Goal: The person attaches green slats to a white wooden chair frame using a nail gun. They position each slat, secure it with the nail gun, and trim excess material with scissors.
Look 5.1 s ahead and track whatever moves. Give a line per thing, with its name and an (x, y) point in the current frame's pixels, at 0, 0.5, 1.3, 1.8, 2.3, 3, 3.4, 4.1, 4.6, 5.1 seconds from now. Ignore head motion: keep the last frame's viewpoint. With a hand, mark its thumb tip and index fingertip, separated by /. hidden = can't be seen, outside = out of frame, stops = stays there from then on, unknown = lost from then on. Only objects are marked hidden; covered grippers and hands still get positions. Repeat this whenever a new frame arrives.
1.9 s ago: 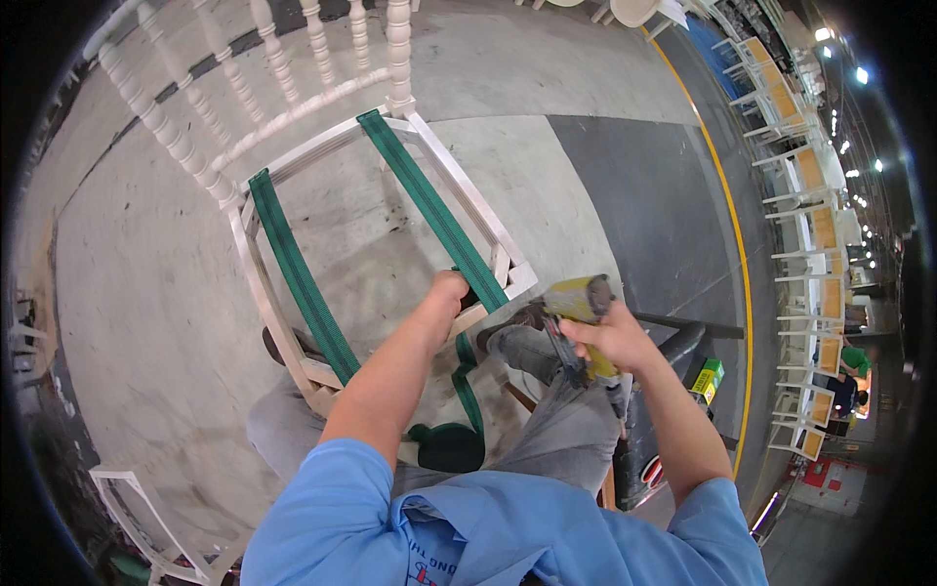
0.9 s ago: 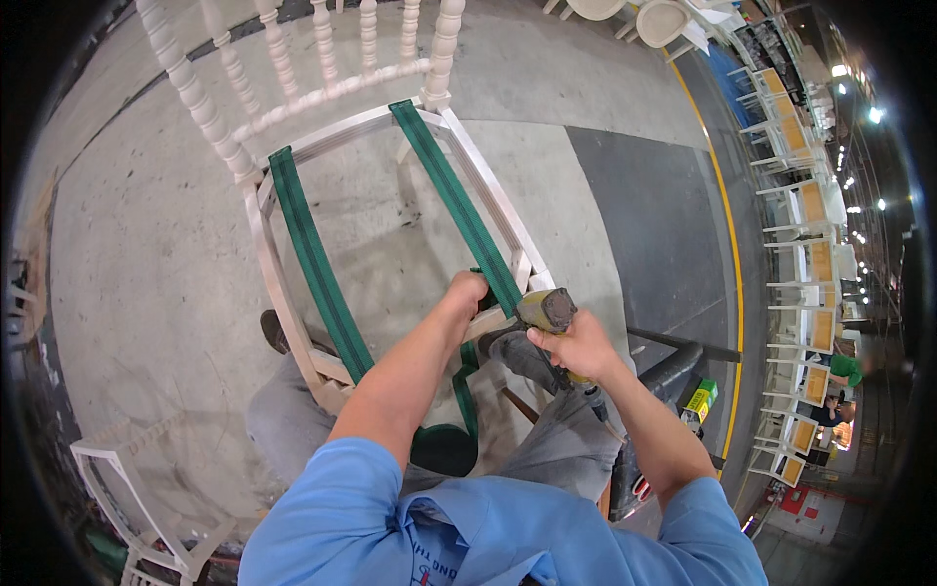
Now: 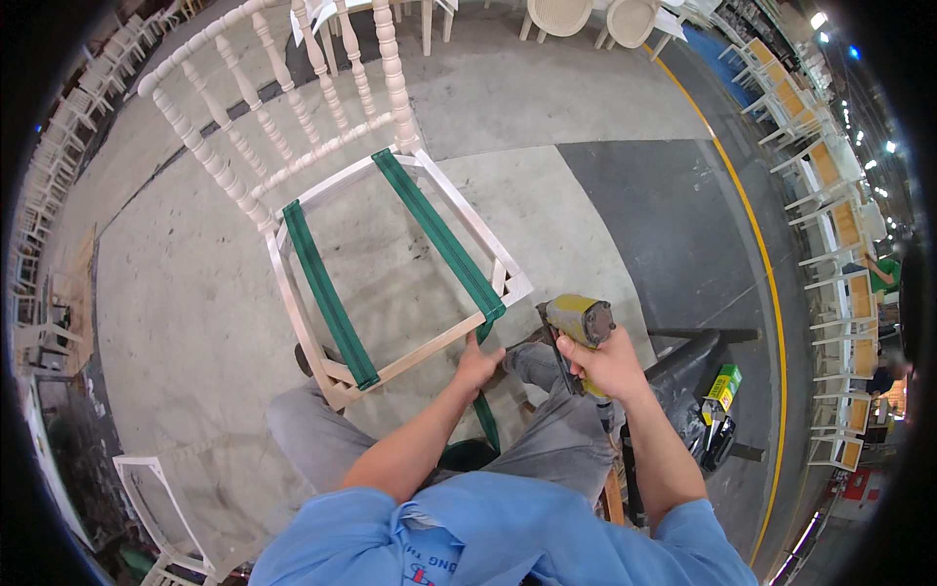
yellow pneumatic nail gun: (578, 328) (548, 309) (523, 306) (630, 312) (679, 418) stops
red and white handled scissors: (667, 483) (667, 483) (667, 483) (667, 483) (667, 483) (677, 483) (698, 457) (552, 360) (549, 374) (736, 462)
green webbing strap: (483, 334) (486, 330) (470, 318) (478, 308) (473, 312) (481, 363) (469, 361) (463, 362) (452, 346) (418, 377)
left hand: (504, 346)/(487, 325) (484, 298)/(494, 302) (468, 276)/(482, 283) (480, 295)/(472, 290) (483, 337)/(462, 299) (489, 383)/(469, 364) (472, 332)/(484, 338) (469, 332)/(478, 339) (451, 327)/(460, 329) (417, 369)/(404, 362)
right hand: (557, 341)/(562, 340) (524, 318)/(534, 320) (501, 319)/(516, 322) (616, 306)/(616, 305) (686, 390)/(675, 396) (665, 478)/(682, 465) (668, 439)/(684, 406) (547, 355)/(529, 340) (529, 367)/(518, 342) (675, 426)/(694, 421)

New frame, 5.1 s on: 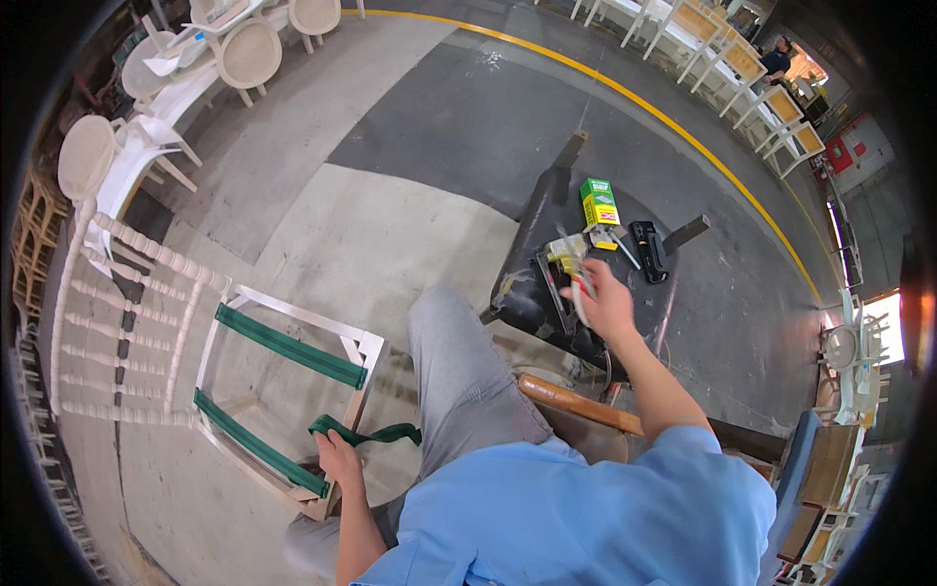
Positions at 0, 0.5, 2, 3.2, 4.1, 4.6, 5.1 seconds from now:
red and white handled scissors: (580, 296) (614, 320) stops
green webbing strap: (337, 429) (361, 413) (310, 370) (316, 438) (313, 438) (290, 406) (292, 386)
left hand: (327, 426)/(321, 427) (353, 410)/(355, 418) (313, 422)/(302, 425) (336, 438)/(351, 428) (290, 428)/(291, 426) (254, 388)/(253, 388) (241, 373)/(224, 368)
right hand: (564, 287)/(584, 264) (596, 274)/(597, 259) (317, 302)/(319, 303) (302, 423)/(306, 429) (295, 414)/(286, 410) (252, 376)/(250, 372) (230, 348)/(235, 347)

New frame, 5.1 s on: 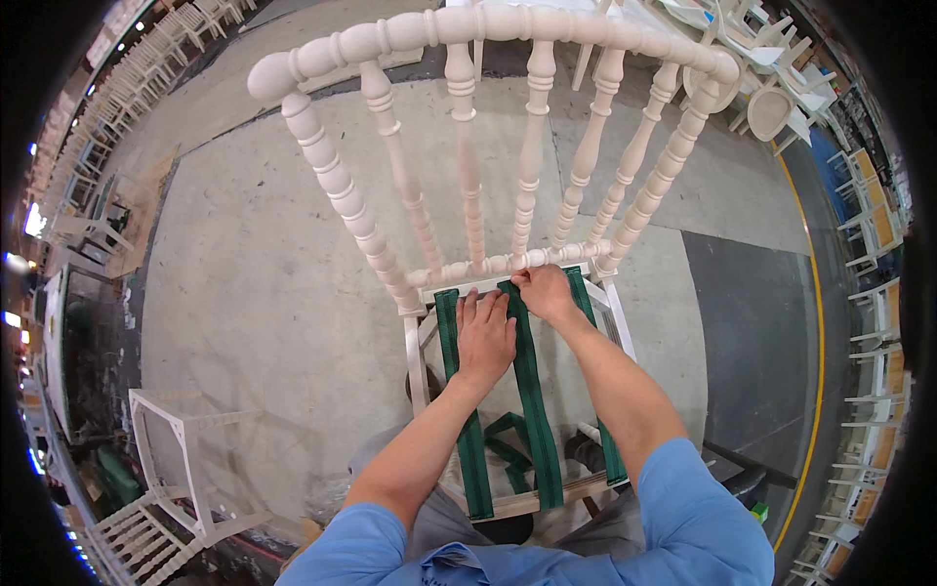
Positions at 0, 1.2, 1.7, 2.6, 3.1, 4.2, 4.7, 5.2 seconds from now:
yellow pneumatic nail gun: hidden (716, 541) (748, 516) (546, 307) (543, 306) (528, 311) (544, 307) (770, 460)
left hand: (511, 321)/(504, 294) (516, 318)/(510, 280) (517, 319)/(510, 280) (521, 322)/(516, 284) (521, 316)/(510, 280) (523, 322)/(518, 321) (523, 321)/(518, 321) (534, 318)/(548, 330)
right hand: (516, 277)/(517, 280) (702, 543)/(703, 540) (735, 513)/(749, 498) (532, 295)/(538, 303) (531, 295)/(536, 303) (517, 302)/(526, 312) (535, 296)/(541, 304) (765, 434)/(765, 426)

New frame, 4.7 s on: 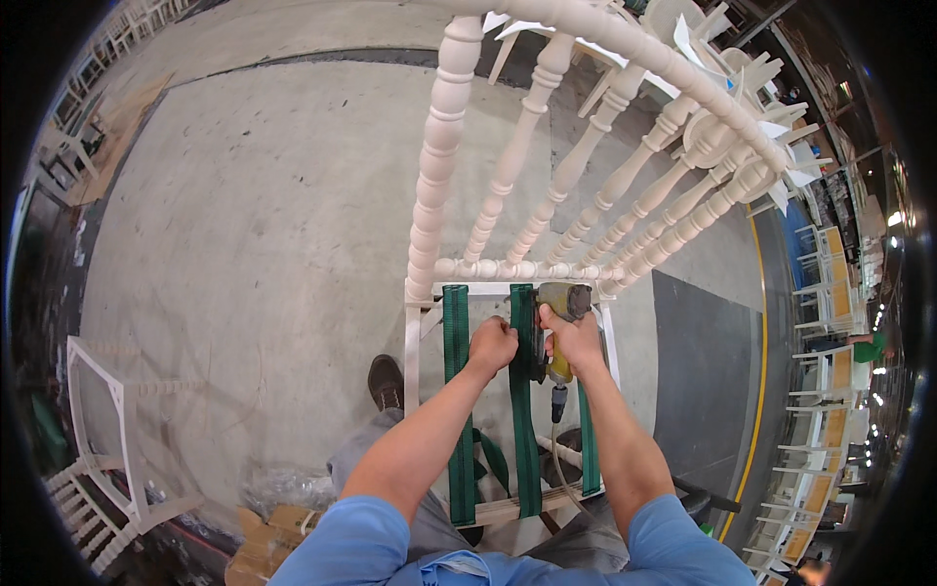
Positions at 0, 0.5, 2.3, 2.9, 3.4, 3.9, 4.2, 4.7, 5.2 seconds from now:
yellow pneumatic nail gun: (561, 319) (747, 470) (662, 557) stops
green webbing strap: (523, 403) (528, 395) (519, 405) (509, 366) (511, 361) (511, 359) (507, 355) (498, 355) (486, 362)
left hand: (515, 329)/(507, 329) (529, 328)/(539, 342) (522, 481)/(529, 483) (532, 454)/(502, 439) (526, 457)/(493, 445) (527, 459)/(494, 444) (526, 461)/(495, 446) (527, 469)/(498, 456) (518, 478)/(497, 461)
right hand: (541, 307)/(543, 316) (739, 454)/(736, 448) (519, 462)/(513, 470) (496, 446)/(496, 441) (527, 444)/(514, 452) (524, 418)/(510, 419) (524, 397)/(512, 396) (507, 407)/(493, 407) (494, 407)/(479, 410)

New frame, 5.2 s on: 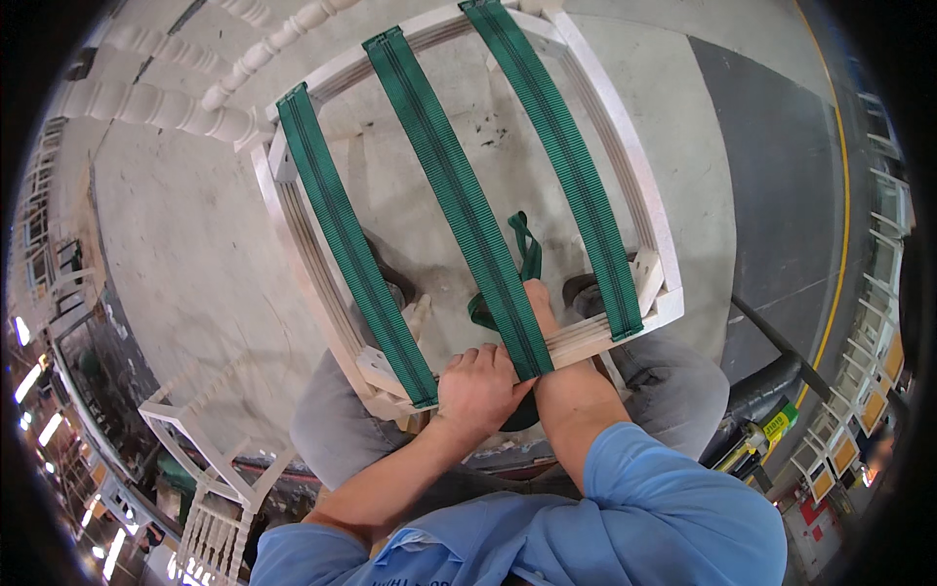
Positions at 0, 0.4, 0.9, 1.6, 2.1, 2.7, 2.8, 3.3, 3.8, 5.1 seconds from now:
yellow pneumatic nail gun: (744, 445) (744, 445) (744, 445) (744, 445) (744, 445) (744, 445) (744, 445) (740, 441) (733, 463) (607, 396)
green webbing strap: (468, 212) (470, 210) (471, 209) (445, 218) (449, 216) (477, 205) (482, 207) (488, 204) (498, 192) (506, 180)
left hand: (533, 380)/(499, 361) (524, 377)/(500, 358) (521, 376)/(501, 359) (520, 341)/(510, 337) (519, 348)/(519, 340) (536, 314)/(531, 321) (543, 311)/(536, 319) (552, 317)/(542, 326) (558, 310)/(549, 325) (554, 310)/(556, 317)
right hand: (510, 261)/(494, 269) (503, 292)/(498, 301) (515, 283)/(518, 294) (478, 205)/(467, 221) (462, 210)/(436, 232) (736, 420)/(725, 415) (761, 440)/(755, 441) (733, 436)/(740, 429) (719, 461)/(736, 426) (574, 409)/(588, 393)

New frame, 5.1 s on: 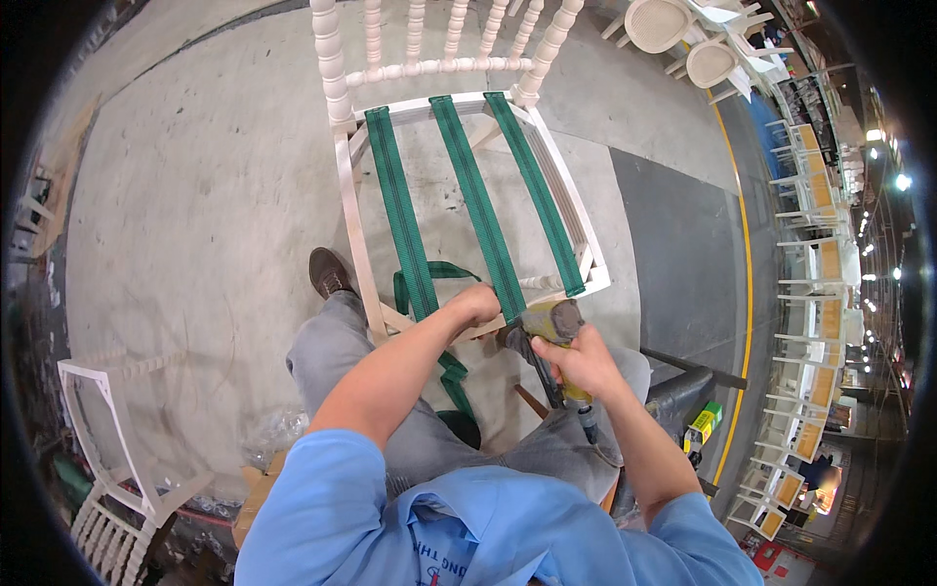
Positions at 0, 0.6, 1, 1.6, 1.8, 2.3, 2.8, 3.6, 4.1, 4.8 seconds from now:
yellow pneumatic nail gun: (556, 337) (675, 369) (694, 381) (611, 338) (596, 329) (578, 325) (610, 349) (721, 471) (729, 459) (729, 459)
red and white handled scissors: (658, 488) (658, 488) (658, 488) (658, 488) (658, 488) (658, 488) (658, 488) (658, 488) (656, 489) (629, 381)
green webbing strap: (480, 212) (474, 224) (477, 248) (486, 236) (483, 234) (484, 236) (487, 239) (477, 251) (475, 262) (501, 268)
left hand: (504, 309)/(504, 318) (494, 345)/(491, 328) (513, 356)/(507, 344) (486, 270)/(492, 285) (485, 269)/(488, 280) (488, 267)/(488, 276) (492, 268)/(490, 277) (479, 341)/(467, 323) (482, 364)/(453, 350) (493, 304)/(492, 322)
right hand: (535, 343)/(541, 341) (611, 350)/(612, 348) (617, 358)/(614, 354) (553, 336)/(556, 338) (544, 333)/(548, 334) (532, 335)/(538, 330) (554, 340)/(557, 340) (674, 422)/(659, 425) (634, 491)/(648, 488) (593, 381)/(598, 348)

